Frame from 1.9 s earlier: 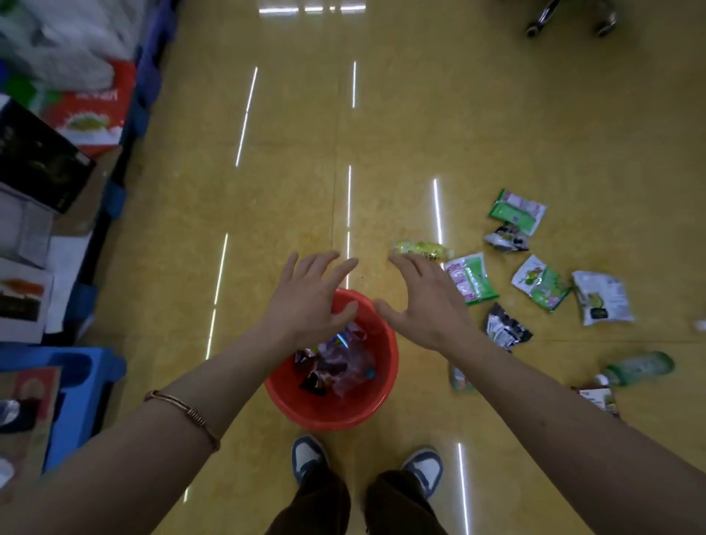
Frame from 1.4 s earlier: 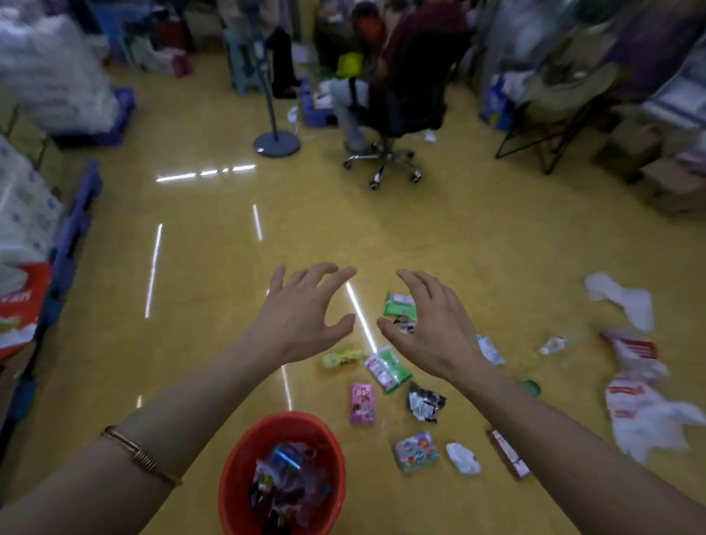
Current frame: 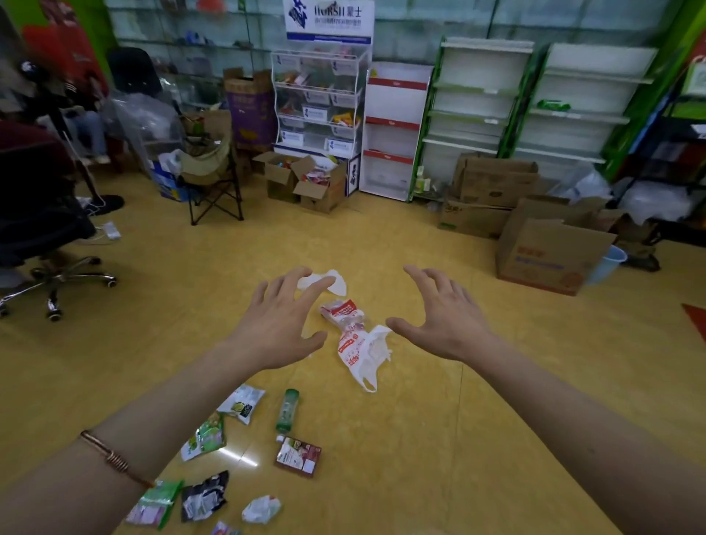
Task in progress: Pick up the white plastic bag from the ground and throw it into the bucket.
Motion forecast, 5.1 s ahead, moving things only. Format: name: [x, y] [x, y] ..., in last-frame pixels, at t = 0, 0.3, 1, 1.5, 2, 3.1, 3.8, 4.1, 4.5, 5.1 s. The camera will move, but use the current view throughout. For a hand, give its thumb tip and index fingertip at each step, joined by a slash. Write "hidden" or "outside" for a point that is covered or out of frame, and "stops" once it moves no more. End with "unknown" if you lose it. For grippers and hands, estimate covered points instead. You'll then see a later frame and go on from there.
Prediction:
left hand: [331, 327]/[334, 270] [341, 290]/[347, 241] [357, 211]/[358, 177] [392, 182]/[378, 170] [364, 190]/[348, 174] [350, 228]/[328, 221] [354, 315]/[333, 310] [360, 330]/[338, 329] [367, 337]/[346, 335] [366, 341]/[359, 336]
right hand: [385, 316]/[406, 260] [391, 285]/[405, 239] [385, 199]/[394, 172] [410, 181]/[411, 163] [375, 182]/[367, 167] [347, 219]/[329, 215] [342, 305]/[329, 299] [344, 319]/[330, 311] [347, 327]/[334, 316] [347, 324]/[334, 323]

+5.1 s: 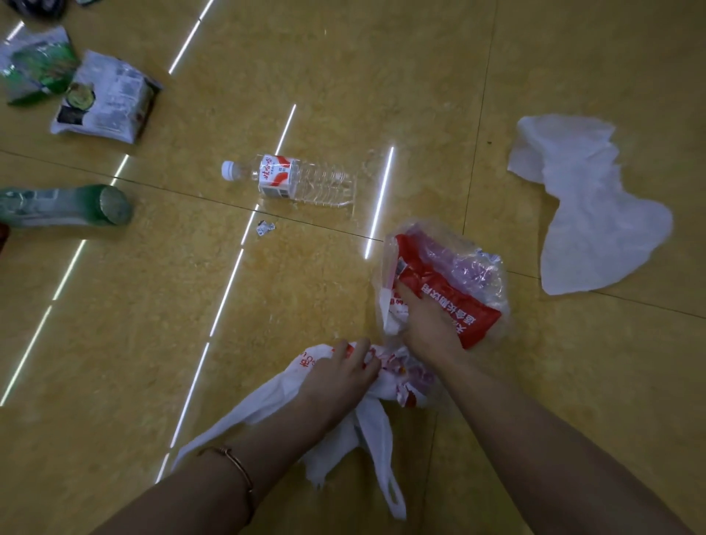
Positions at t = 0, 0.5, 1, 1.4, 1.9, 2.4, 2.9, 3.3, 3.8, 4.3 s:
white plastic bag with red print: [344, 414] [180, 492] hidden hidden hidden hidden hidden hidden hidden hidden
clear and red packaging bag: [443, 292] [525, 265] hidden hidden hidden hidden hidden hidden hidden hidden
left hand: [338, 410]/[355, 380] [162, 404]/[204, 358] unknown
right hand: [401, 323]/[391, 275] [530, 268]/[478, 213] unknown

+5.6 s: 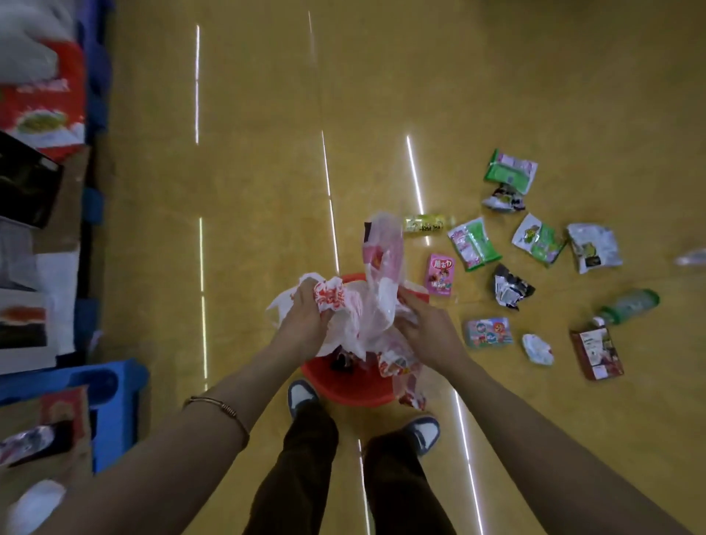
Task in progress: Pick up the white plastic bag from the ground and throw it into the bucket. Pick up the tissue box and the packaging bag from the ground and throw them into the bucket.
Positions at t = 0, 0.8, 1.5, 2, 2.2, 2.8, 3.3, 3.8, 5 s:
white plastic bag with red print: [334, 314] [316, 338] [322, 338] [347, 343] stops
clear and red packaging bag: [386, 292] [365, 323] [356, 328] [375, 327] stops
left hand: [331, 303]/[318, 281] [347, 347]/[342, 327] [347, 360]/[339, 336] [406, 297]/[408, 262] [475, 258]/[480, 210] unknown
right hand: [394, 316]/[389, 280] [365, 343]/[357, 325] [361, 345]/[360, 320] [414, 287]/[421, 262] [491, 242]/[502, 211] unknown

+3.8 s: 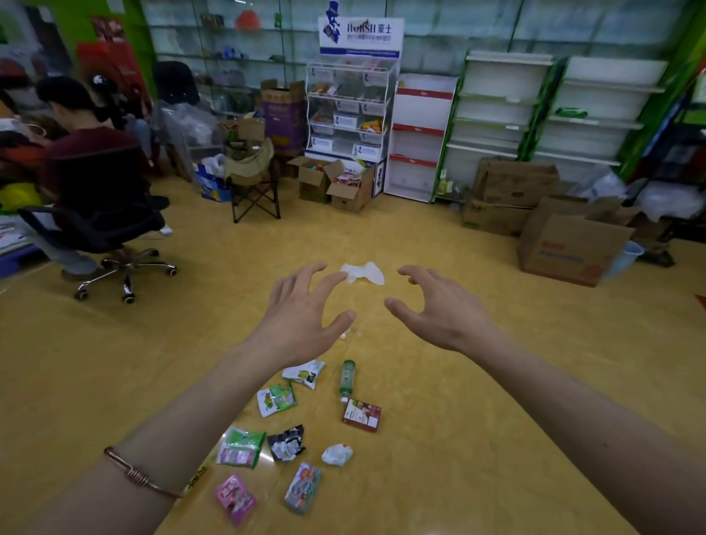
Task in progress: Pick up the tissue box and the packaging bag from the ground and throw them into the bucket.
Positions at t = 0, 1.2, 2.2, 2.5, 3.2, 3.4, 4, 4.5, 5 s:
light blue cartoon box: [302, 486] [302, 486] [302, 486] [302, 486] [302, 486] [302, 486] [302, 486] [312, 482] [270, 460]
small crumpled white wrapper: [336, 454] [336, 454] [336, 454] [336, 454] [336, 454] [336, 454] [336, 454] [340, 452] [287, 435]
left hand: [354, 308]/[347, 266] [374, 228]/[365, 208] [300, 301]/[273, 298] [308, 380]/[279, 366] [319, 468]/[291, 443] [322, 477]/[295, 451] [319, 495]/[294, 468] [322, 485]/[300, 463] [288, 460]/[257, 446]
right hand: [385, 294]/[397, 261] [408, 224]/[410, 204] [313, 284]/[295, 280] [321, 358]/[302, 354] [329, 441]/[309, 444] [330, 452]/[310, 457] [346, 454]/[324, 470] [338, 446]/[327, 460] [286, 427]/[280, 434]

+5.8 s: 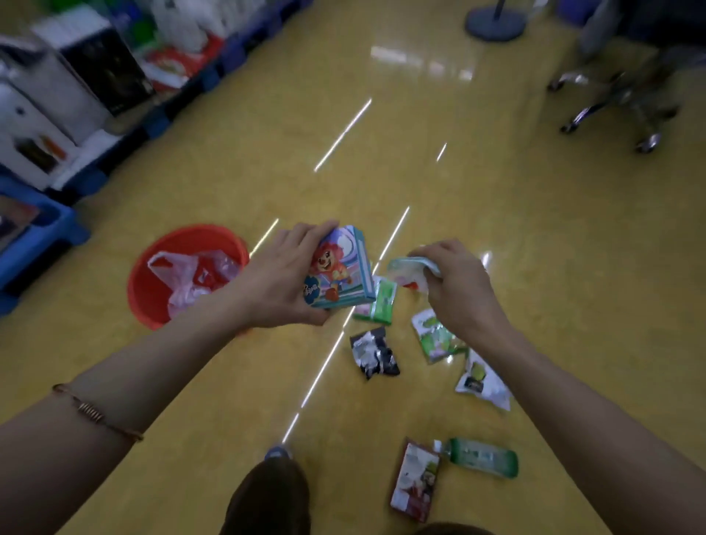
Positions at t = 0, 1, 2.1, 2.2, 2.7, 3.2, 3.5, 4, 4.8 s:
light blue cartoon box: [334, 270] hidden hidden hidden outside outside [64, 104] [159, 233] [215, 266]
small crumpled white wrapper: [410, 274] hidden hidden hidden outside outside [101, 119] [171, 246] hidden

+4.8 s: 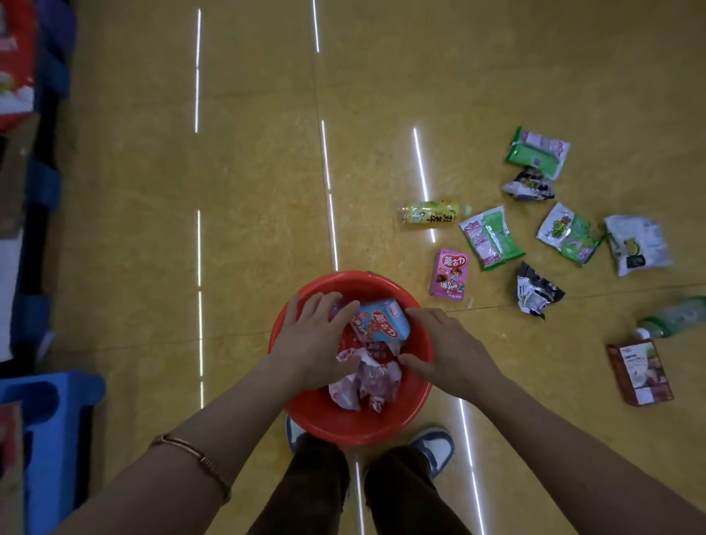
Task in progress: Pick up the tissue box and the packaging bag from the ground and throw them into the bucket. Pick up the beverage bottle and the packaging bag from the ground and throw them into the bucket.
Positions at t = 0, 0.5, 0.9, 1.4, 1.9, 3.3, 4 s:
left hand: [363, 352]/[358, 291] [678, 330]/[613, 160] unknown
right hand: [397, 351]/[405, 301] [609, 311]/[658, 190] unknown

